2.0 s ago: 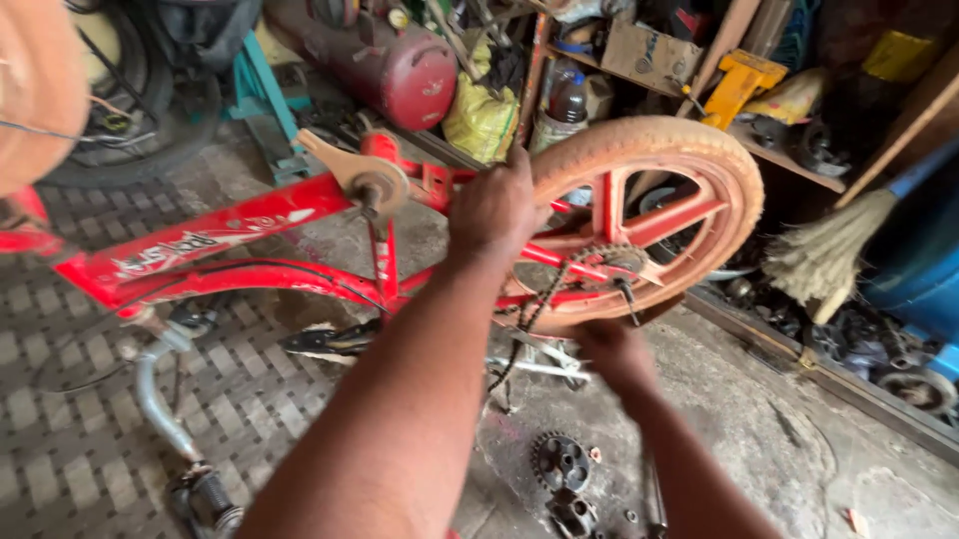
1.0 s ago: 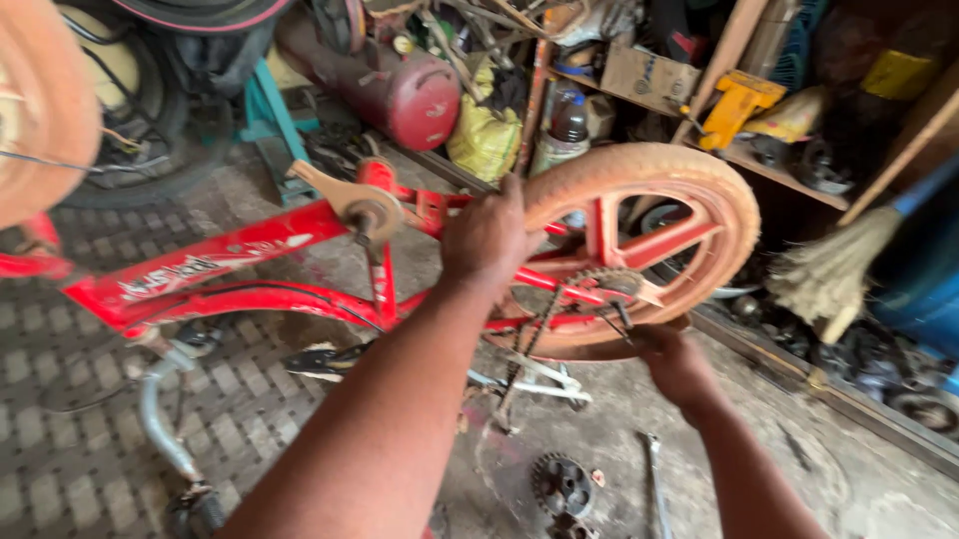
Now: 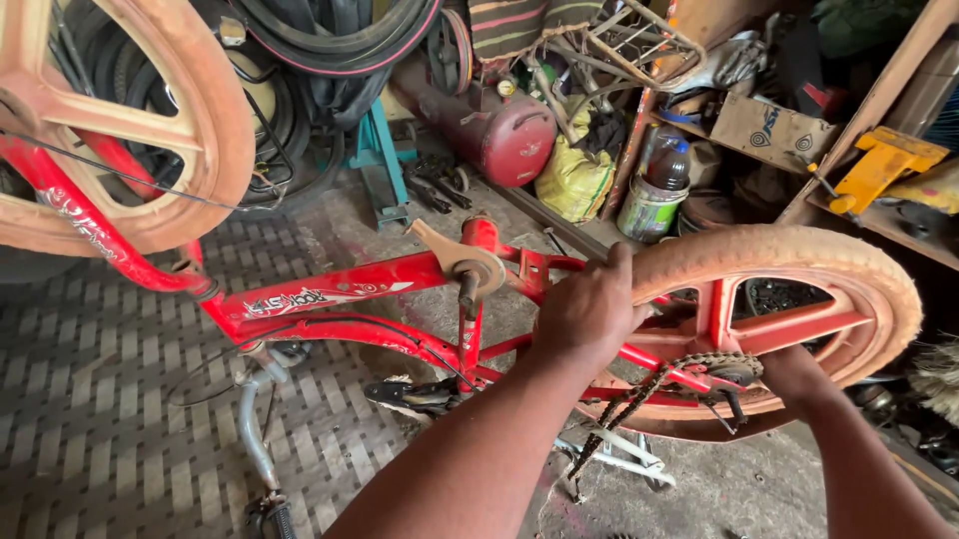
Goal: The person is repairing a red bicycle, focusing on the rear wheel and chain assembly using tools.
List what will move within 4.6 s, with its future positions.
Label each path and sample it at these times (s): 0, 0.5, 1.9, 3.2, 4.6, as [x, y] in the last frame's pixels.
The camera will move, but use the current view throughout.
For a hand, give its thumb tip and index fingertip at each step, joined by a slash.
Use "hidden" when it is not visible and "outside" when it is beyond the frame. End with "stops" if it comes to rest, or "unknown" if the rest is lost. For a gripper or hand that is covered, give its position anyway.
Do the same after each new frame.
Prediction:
tan-tyred red five-spoke wheel with sprocket: [722, 338] [723, 339] [738, 347] [742, 354] [733, 336]
left hand: [647, 309]/[615, 260] [663, 307]/[627, 259] [674, 316]/[666, 245] [713, 327]/[710, 242] [657, 306]/[643, 241]
right hand: [741, 334]/[730, 333] [722, 338]/[707, 349] [757, 351]/[739, 354] [791, 351]/[787, 335] [790, 330]/[776, 340]

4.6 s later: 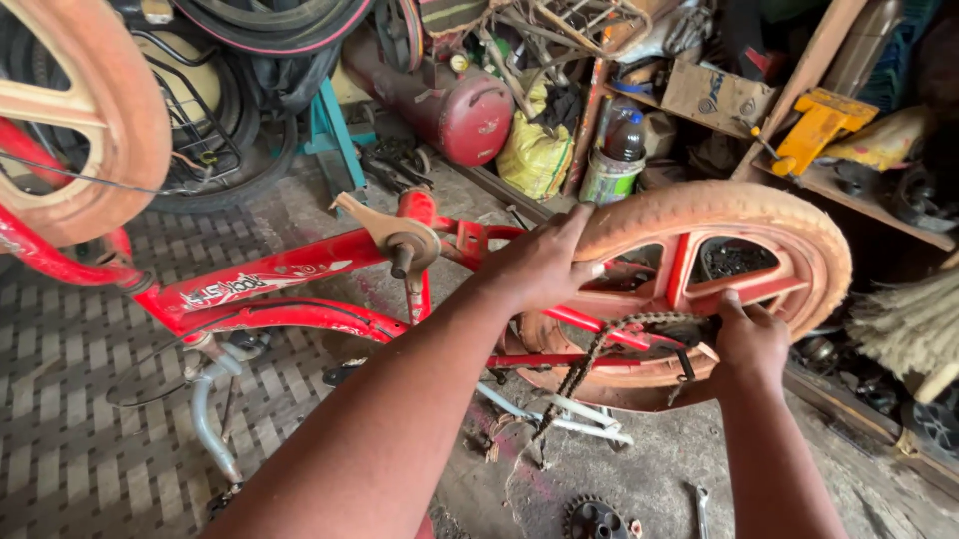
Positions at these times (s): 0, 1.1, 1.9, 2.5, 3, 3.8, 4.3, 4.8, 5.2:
tan-tyred red five-spoke wheel with sprocket: [677, 299] [696, 306] [709, 312] [706, 260] [696, 239] [679, 242] [673, 254] [680, 242] [671, 227]
rusty bicycle chain: [587, 359] [587, 359] [587, 359] [587, 359] [587, 359] [603, 344] [653, 305] [744, 308] [747, 316]
left hand: [603, 272]/[590, 209] [595, 279]/[569, 255] [616, 266]/[619, 218] [631, 229]/[596, 154] [689, 164]/[685, 90] [671, 158]/[669, 87] [669, 161]/[668, 95] [669, 148]/[660, 72] [695, 117]/[666, 63]
right hand: [732, 292]/[720, 302] [746, 305]/[730, 315] [769, 326]/[752, 324] [795, 233]/[776, 239] [782, 213]/[771, 209] [687, 261]/[675, 246] [764, 204]/[767, 197] outside outside

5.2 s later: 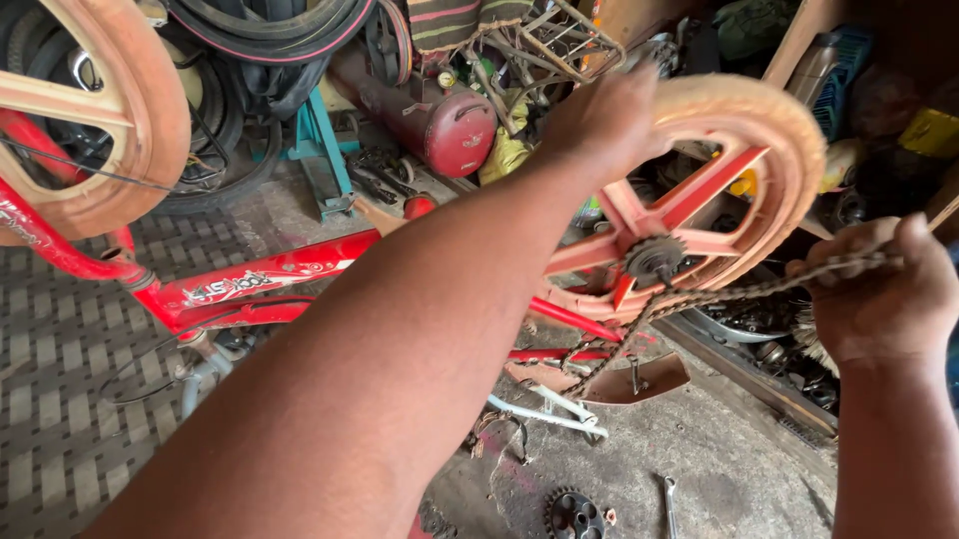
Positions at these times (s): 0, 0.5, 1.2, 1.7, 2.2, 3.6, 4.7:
tan-tyred red five-spoke wheel with sprocket: [644, 231] [709, 121] [762, 138] [687, 206] [626, 174] [731, 269] [761, 286]
rusty bicycle chain: [704, 299] [669, 315] [496, 511] stops
left hand: [665, 139]/[643, 94] [760, 15]/outside outside [676, 136]/[636, 9] [620, 50]/outside [627, 219]/[611, 208] [716, 228]/[639, 216]
right hand: [910, 227]/[879, 263] [782, 242]/[757, 227] [703, 229]/[727, 196] [665, 257]/[694, 216] [656, 242]/[704, 181] outside outside

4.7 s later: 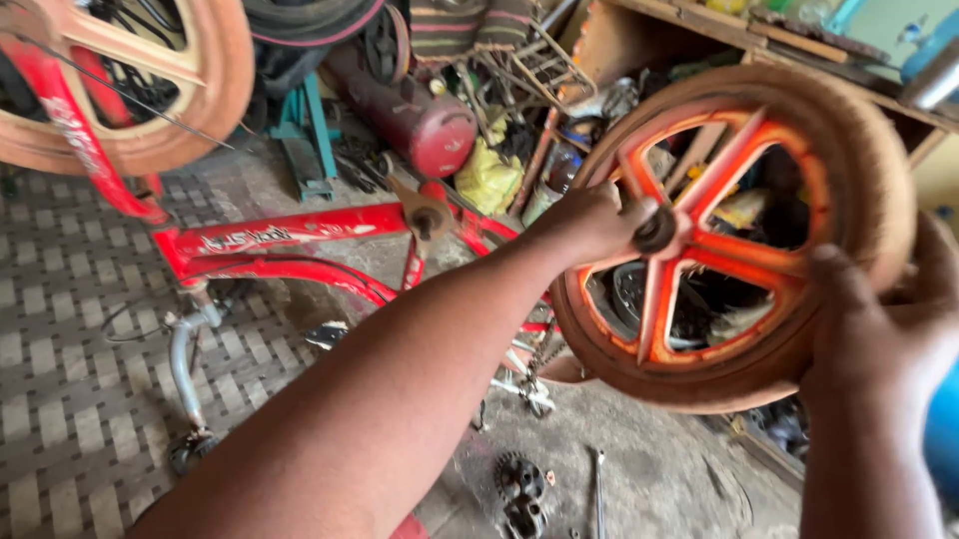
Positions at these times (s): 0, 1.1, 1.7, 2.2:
tan-tyred red five-spoke wheel with sprocket: [692, 240] [685, 462] [588, 421] hidden
left hand: [663, 215]/[607, 205] [651, 420]/[641, 393] [550, 242]/[546, 217] [129, 104]/[110, 80]
right hand: [829, 255]/[902, 214] [710, 473]/[700, 445] [578, 272]/[585, 275] [354, 259]/[373, 256]

